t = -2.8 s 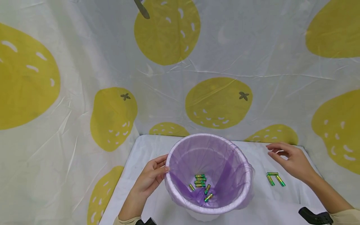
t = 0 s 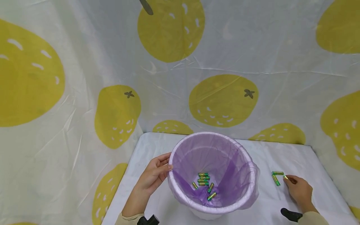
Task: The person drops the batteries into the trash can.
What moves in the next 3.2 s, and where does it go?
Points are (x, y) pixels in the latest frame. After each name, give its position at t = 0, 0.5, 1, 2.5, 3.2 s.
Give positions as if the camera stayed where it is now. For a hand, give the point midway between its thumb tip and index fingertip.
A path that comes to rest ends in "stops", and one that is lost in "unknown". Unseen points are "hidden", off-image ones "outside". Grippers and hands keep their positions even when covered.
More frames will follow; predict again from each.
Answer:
green and gold battery: (287, 179) (291, 178) (295, 176) (288, 156) (268, 141)
right hand: (292, 179) (294, 178) (298, 176) (289, 158) (268, 143)

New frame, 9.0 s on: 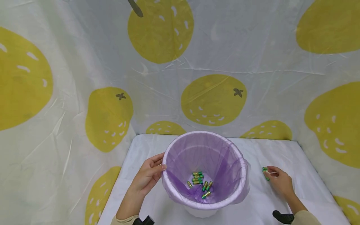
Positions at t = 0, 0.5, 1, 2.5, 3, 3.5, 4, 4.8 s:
green and gold battery: (266, 175) (266, 175) (266, 174) (274, 172) (276, 168) (276, 162) (276, 157) (270, 150)
right hand: (271, 171) (272, 175) (273, 175) (280, 172) (281, 168) (281, 163) (281, 159) (275, 152)

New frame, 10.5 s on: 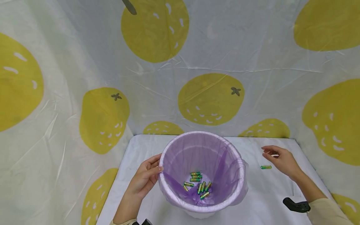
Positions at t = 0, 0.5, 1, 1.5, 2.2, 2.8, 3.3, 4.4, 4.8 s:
green and gold battery: (266, 167) (266, 167) (266, 167) (265, 167) (267, 168) (271, 166) (272, 162) (265, 145) (248, 135)
right hand: (267, 152) (268, 156) (273, 163) (271, 168) (273, 170) (276, 168) (277, 164) (269, 147) (251, 138)

